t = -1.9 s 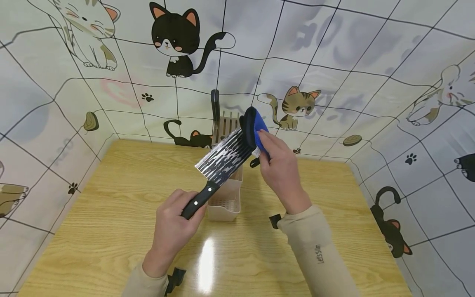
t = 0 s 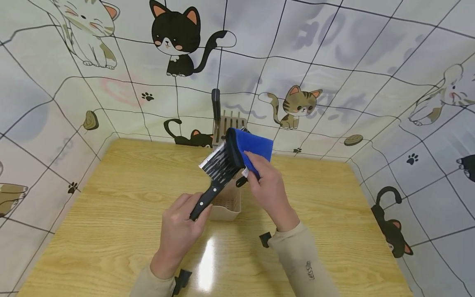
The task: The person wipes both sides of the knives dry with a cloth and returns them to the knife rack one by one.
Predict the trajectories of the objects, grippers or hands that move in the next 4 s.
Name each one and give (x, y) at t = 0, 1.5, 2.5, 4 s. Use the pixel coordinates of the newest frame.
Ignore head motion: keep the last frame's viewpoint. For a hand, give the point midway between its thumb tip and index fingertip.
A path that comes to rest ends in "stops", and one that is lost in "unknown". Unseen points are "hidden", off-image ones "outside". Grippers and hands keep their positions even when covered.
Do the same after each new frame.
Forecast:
blue cloth with black trim: (250, 151) (240, 166) (247, 152) (243, 158)
right hand: (249, 160) (239, 178) (245, 161) (235, 164)

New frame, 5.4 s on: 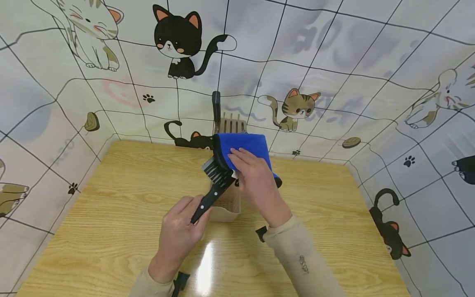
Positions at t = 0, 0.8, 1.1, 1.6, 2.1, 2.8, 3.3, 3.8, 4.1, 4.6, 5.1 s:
blue cloth with black trim: (243, 157) (253, 150) (247, 160) (237, 174) (230, 183) (245, 169) (254, 155) (256, 144) (255, 147) (240, 164) (231, 171)
right hand: (236, 161) (248, 155) (241, 166) (230, 185) (223, 196) (242, 179) (251, 164) (256, 151) (252, 154) (232, 171) (223, 181)

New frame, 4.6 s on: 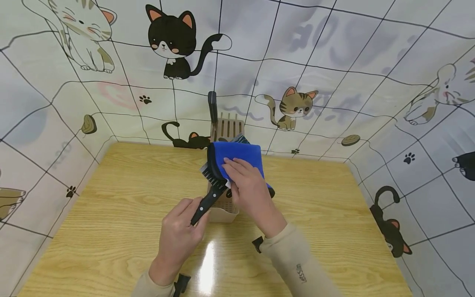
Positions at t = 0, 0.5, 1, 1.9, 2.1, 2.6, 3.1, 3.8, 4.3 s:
blue cloth with black trim: (237, 164) (228, 172) (240, 161) (254, 148) (255, 147) (250, 157) (236, 172) (227, 182) (230, 177)
right hand: (229, 171) (220, 181) (235, 168) (253, 155) (254, 155) (246, 165) (231, 182) (222, 194) (227, 188)

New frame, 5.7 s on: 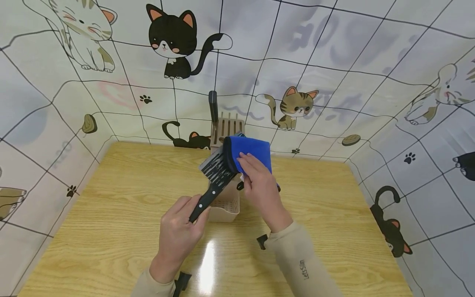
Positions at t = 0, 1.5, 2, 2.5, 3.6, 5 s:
blue cloth with black trim: (248, 157) (243, 152) (249, 146) (240, 163) (224, 181) (272, 146)
right hand: (244, 166) (238, 158) (247, 152) (236, 171) (220, 196) (284, 155)

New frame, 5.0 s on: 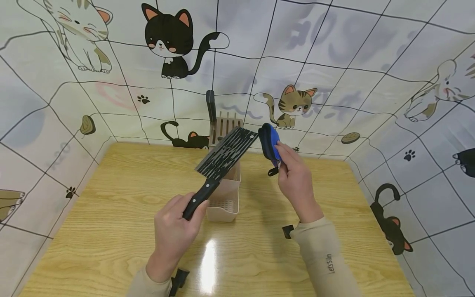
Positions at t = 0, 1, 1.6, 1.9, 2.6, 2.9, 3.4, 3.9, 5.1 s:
black-handled cleaver with patterned blade: (222, 163) (220, 155) (220, 154) (221, 152) (225, 142) (227, 139) (226, 134) (227, 132) (228, 125)
blue cloth with black trim: (270, 145) (276, 180) (284, 197) stops
left hand: (205, 200) (203, 193) (202, 197) (202, 194) (203, 178) (205, 170) (205, 156) (207, 149) (215, 132)
right hand: (282, 153) (285, 184) (276, 196) (272, 199) (248, 190) (240, 192) (238, 199) stops

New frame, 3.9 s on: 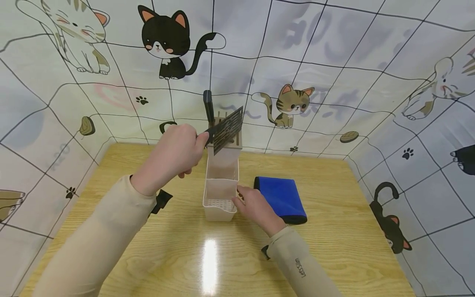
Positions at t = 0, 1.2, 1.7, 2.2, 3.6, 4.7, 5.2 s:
black-handled cleaver with patterned blade: (223, 132) (224, 125) (229, 118) (231, 114) (234, 107) (235, 103) (238, 107)
left hand: (204, 149) (211, 132) (226, 109) (232, 106) (237, 98) (240, 92) (244, 96)

